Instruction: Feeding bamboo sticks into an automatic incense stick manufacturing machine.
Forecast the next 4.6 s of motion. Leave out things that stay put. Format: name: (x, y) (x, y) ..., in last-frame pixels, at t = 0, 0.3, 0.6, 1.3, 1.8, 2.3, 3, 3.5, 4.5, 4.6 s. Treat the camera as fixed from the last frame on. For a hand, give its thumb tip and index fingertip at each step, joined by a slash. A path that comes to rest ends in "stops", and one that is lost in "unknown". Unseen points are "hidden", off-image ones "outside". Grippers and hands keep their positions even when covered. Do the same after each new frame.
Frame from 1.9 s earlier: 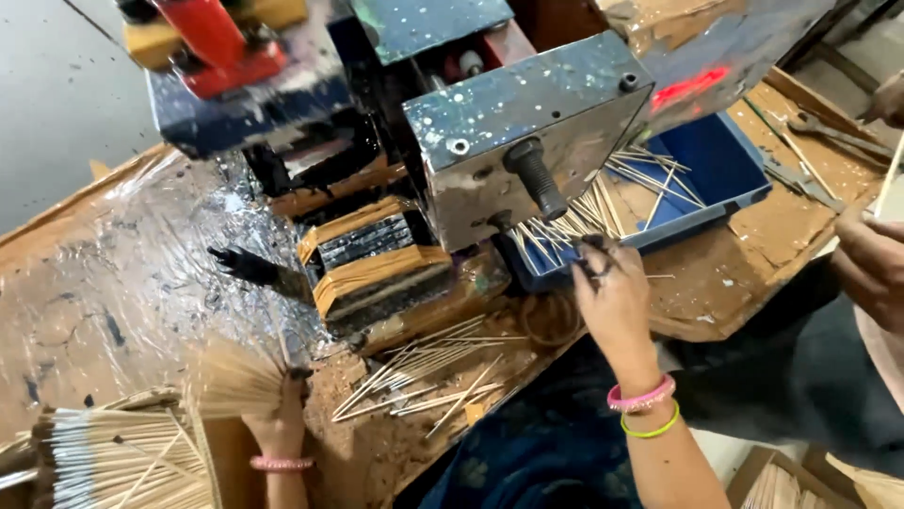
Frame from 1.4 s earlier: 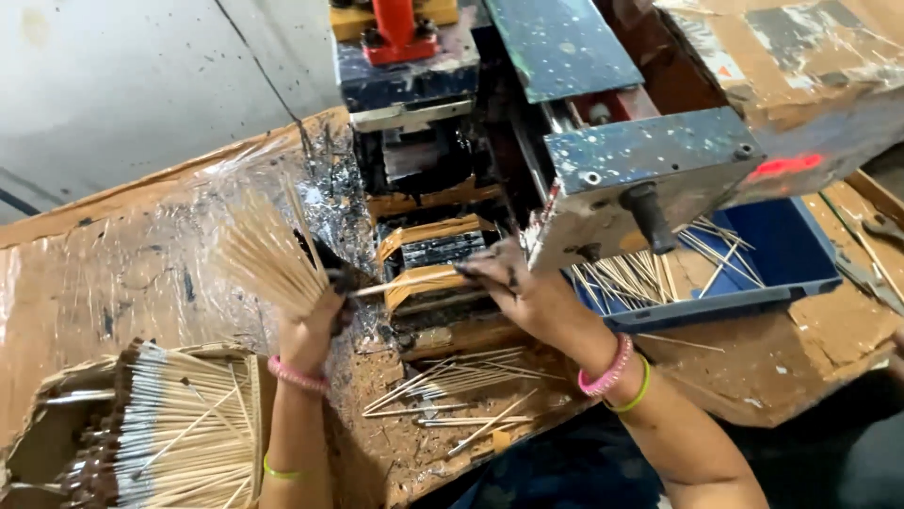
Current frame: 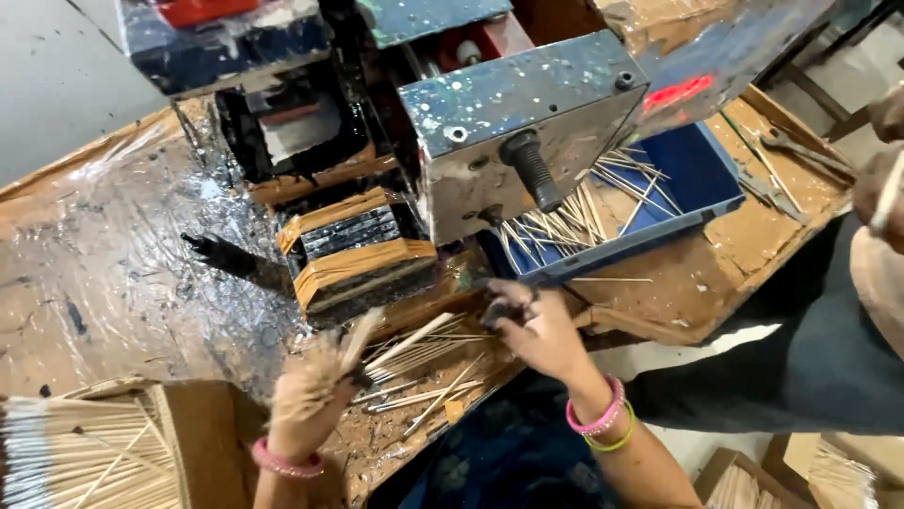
bundle of thin wooden sticks: (318, 375) (204, 297) (177, 207) (168, 218) (318, 377) (162, 220) (170, 204) (203, 384) (176, 208) (179, 208)
thin wooden stick: (410, 341) (348, 300) (321, 223) hidden hidden hidden hidden hidden hidden hidden
thin wooden stick: hidden hidden hidden hidden (407, 336) (312, 233) hidden hidden hidden hidden
left hand: (341, 377)/(338, 368) (270, 324)/(268, 309) (255, 241)/(256, 240) (241, 244)/(251, 250) (331, 386)/(331, 378) (240, 253)/(245, 256) (245, 236)/(256, 246) (272, 369)/(276, 362) (252, 238)/(253, 237) (254, 236)/(256, 236)
right hand: (513, 308)/(515, 275) (428, 282)/(422, 264) (400, 220)/(372, 199) (397, 208)/(393, 197) (495, 310)/(495, 283) (394, 229)/(354, 209) (392, 205)/(374, 188) (536, 269)/(536, 247) (408, 220)/(401, 206) (410, 221)/(395, 198)

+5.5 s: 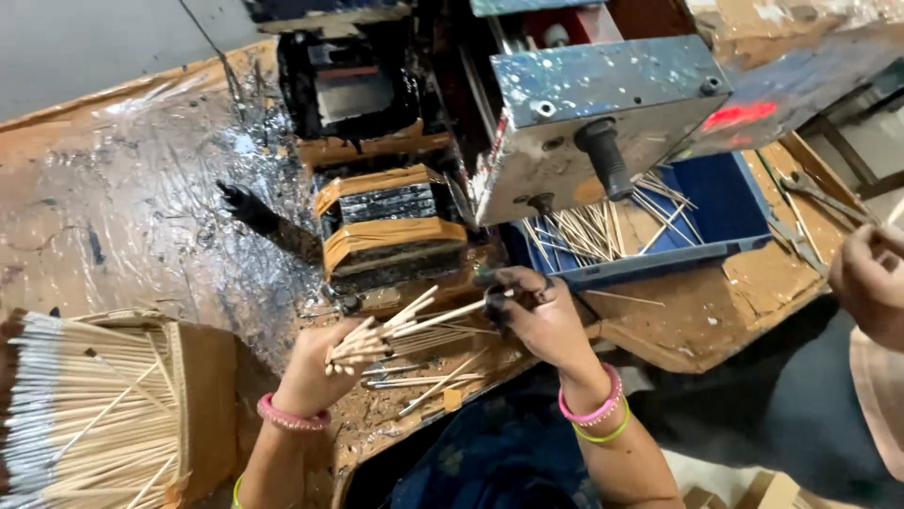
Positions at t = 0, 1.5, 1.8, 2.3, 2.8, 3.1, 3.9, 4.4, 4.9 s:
bundle of thin wooden sticks: (364, 342) (222, 305) (386, 343) (200, 143) (230, 147) (213, 179) (212, 215) (233, 145) (255, 246)
thin wooden stick: (438, 318) (558, 237) hidden hidden hidden hidden hidden hidden hidden
thin wooden stick: hidden hidden (437, 315) (349, 182) (354, 186) (358, 188) hidden hidden hidden
thin wooden stick: hidden hidden hidden hidden hidden hidden (361, 233) (357, 215) (354, 197)
left hand: (362, 340)/(358, 337) (270, 313)/(263, 304) (362, 342)/(363, 340) (280, 190)/(281, 187) (294, 182)/(301, 186) (278, 214)/(281, 216) (290, 240)/(289, 229) (302, 184)/(302, 190) (294, 259)/(291, 250)
right hand: (507, 304)/(499, 276) (560, 260)/(565, 244) (489, 306)/(485, 285) (435, 189)/(394, 169) (445, 197)/(444, 183) (447, 203)/(456, 195) (448, 239)/(430, 216) (464, 215)/(450, 187) (449, 202)/(444, 181)

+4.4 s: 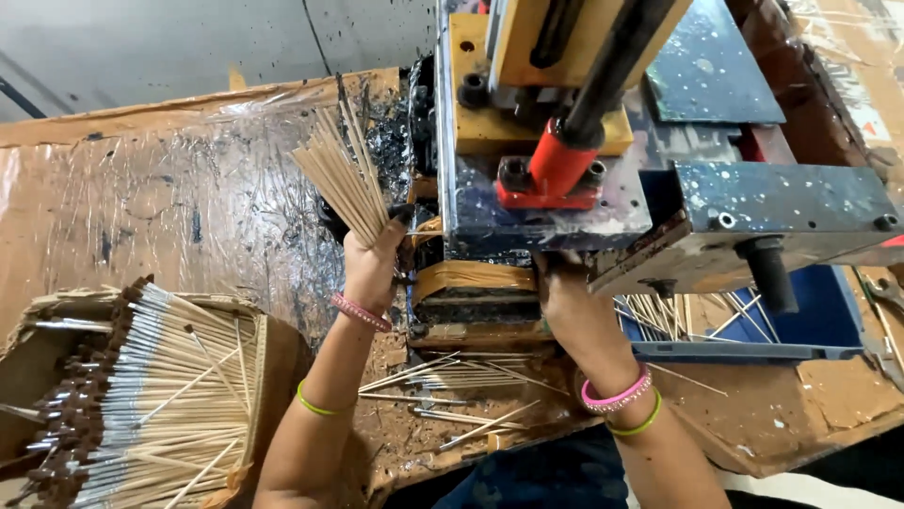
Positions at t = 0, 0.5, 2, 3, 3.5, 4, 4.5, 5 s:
bundle of thin wooden sticks: (346, 181) (337, 270) (359, 176) (344, 271) (359, 180) (352, 198) (428, 370) (339, 191)
thin wooden stick: (455, 272) (455, 254) hidden hidden hidden hidden hidden hidden
thin wooden stick: hidden hidden hidden (468, 308) (430, 234) hidden hidden hidden
thin wooden stick: hidden hidden hidden hidden hidden hidden (479, 344) (454, 244)
left hand: (399, 225)/(398, 231) (370, 288)/(368, 279) (406, 222)/(407, 231) (394, 300)/(394, 296) (412, 225)/(408, 232) (394, 236)/(399, 246) (412, 372)/(413, 370) (387, 237)/(388, 247)
right hand: (551, 282)/(540, 251) (547, 275)/(546, 254) (555, 256)/(548, 223) (547, 324)/(540, 301) (555, 274)/(541, 249) (556, 249)/(564, 219) (575, 366)/(578, 342) (532, 270)/(518, 245)

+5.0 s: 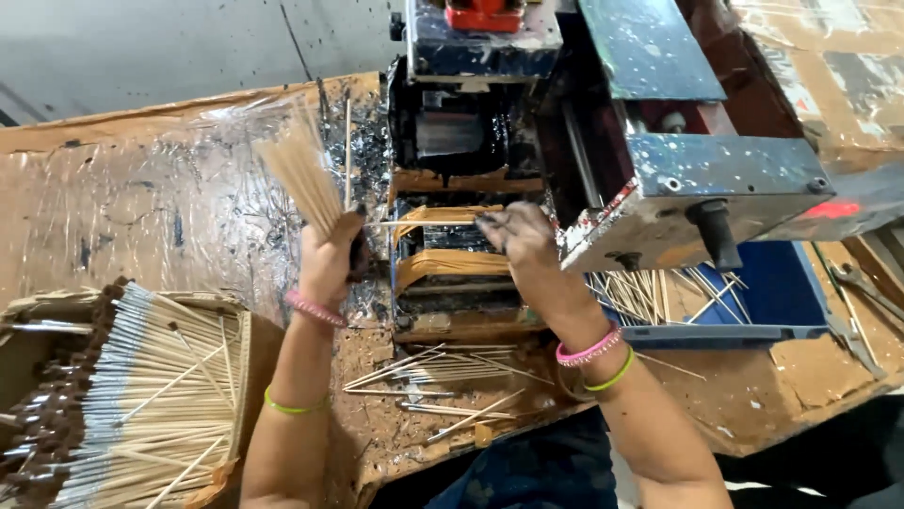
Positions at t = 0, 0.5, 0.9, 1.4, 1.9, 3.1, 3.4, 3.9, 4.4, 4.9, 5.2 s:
bundle of thin wooden sticks: (304, 177) (326, 166) (306, 236) (438, 348) (325, 163) (355, 354) (322, 268) (304, 155) (315, 164) (407, 352) (338, 259)
thin wooden stick: hidden hidden hidden (495, 325) (439, 208) hidden hidden hidden hidden hidden hidden
thin wooden stick: hidden hidden hidden hidden hidden (438, 302) (449, 277) hidden hidden hidden hidden
thin wooden stick: hidden hidden hidden hidden hidden hidden hidden hidden hidden (467, 326) (457, 290)
left hand: (356, 221)/(357, 231) (377, 209)/(375, 222) (350, 251)/(337, 245) (416, 350)/(416, 345) (371, 209)/(368, 224) (370, 335)/(369, 344) (371, 281)/(373, 275) (366, 190)/(365, 200) (358, 199)/(362, 216) (404, 349)/(401, 348) (376, 297)/(376, 293)
right hand: (502, 244)/(486, 220) (524, 238)/(520, 220) (538, 253)/(538, 243) (547, 333)/(546, 300) (511, 223)/(487, 202) (557, 323)/(565, 295) (517, 278)/(513, 260) (514, 227)/(509, 210) (523, 204)/(532, 200) (571, 329)/(579, 302) (542, 286)/(540, 269)

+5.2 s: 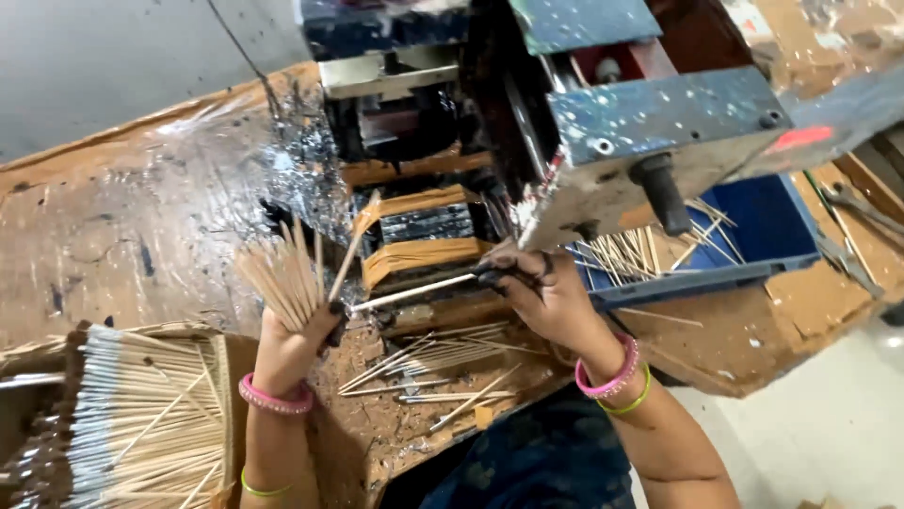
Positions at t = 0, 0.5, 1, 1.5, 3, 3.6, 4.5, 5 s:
bundle of thin wooden sticks: (287, 276) (250, 175) (229, 197) (396, 348) (265, 308) (297, 272) (243, 148) (272, 336)
left hand: (333, 308)/(333, 305) (310, 204)/(310, 214) (290, 218)/(301, 229) (375, 350)/(379, 340) (299, 315)/(301, 310) (328, 293)/(320, 260) (306, 188)/(310, 196) (318, 329)/(324, 340)
right hand: (498, 275)/(493, 258) (467, 216)/(451, 196) (457, 201)/(446, 178) (519, 315)/(517, 282) (544, 252)/(548, 237) (442, 263)/(428, 228) (440, 185)/(433, 161) (567, 278)/(573, 256)

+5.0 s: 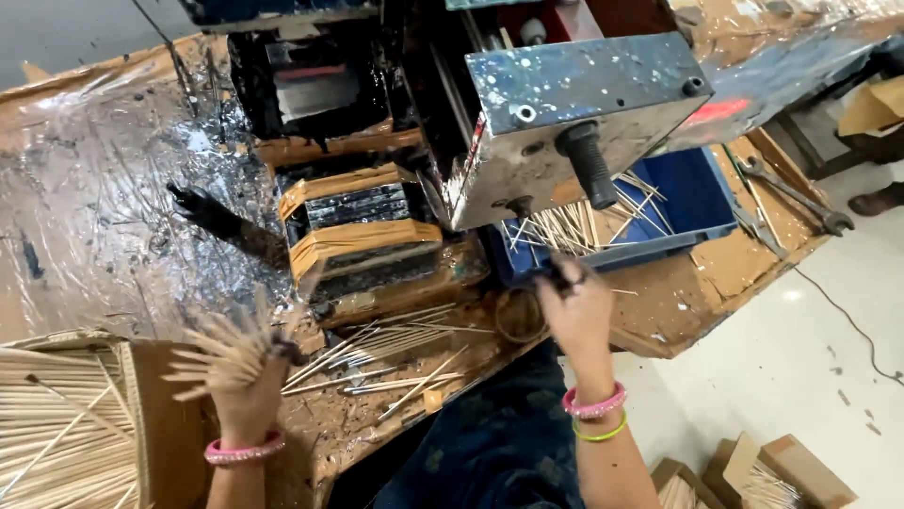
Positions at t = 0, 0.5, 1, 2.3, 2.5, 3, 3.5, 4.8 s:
bundle of thin wooden sticks: (229, 353) (160, 186) (194, 164) (181, 188) (216, 155) (203, 157) (183, 334) (191, 157)
thin wooden stick: hidden hidden hidden (335, 214) (349, 189) hidden hidden hidden
left hand: (281, 342)/(288, 353) (243, 225)/(248, 233) (264, 202)/(267, 212) (249, 220)/(262, 227) (276, 194)/(281, 198) (269, 193)/(274, 206) (233, 338)/(241, 345) (265, 192)/(268, 209)
right hand: (541, 278)/(547, 256) (414, 222)/(377, 198) (431, 206)/(423, 190) (423, 225)/(402, 203) (430, 198)/(392, 174) (429, 193)/(413, 165) (551, 255)/(556, 235) (417, 195)/(409, 172)

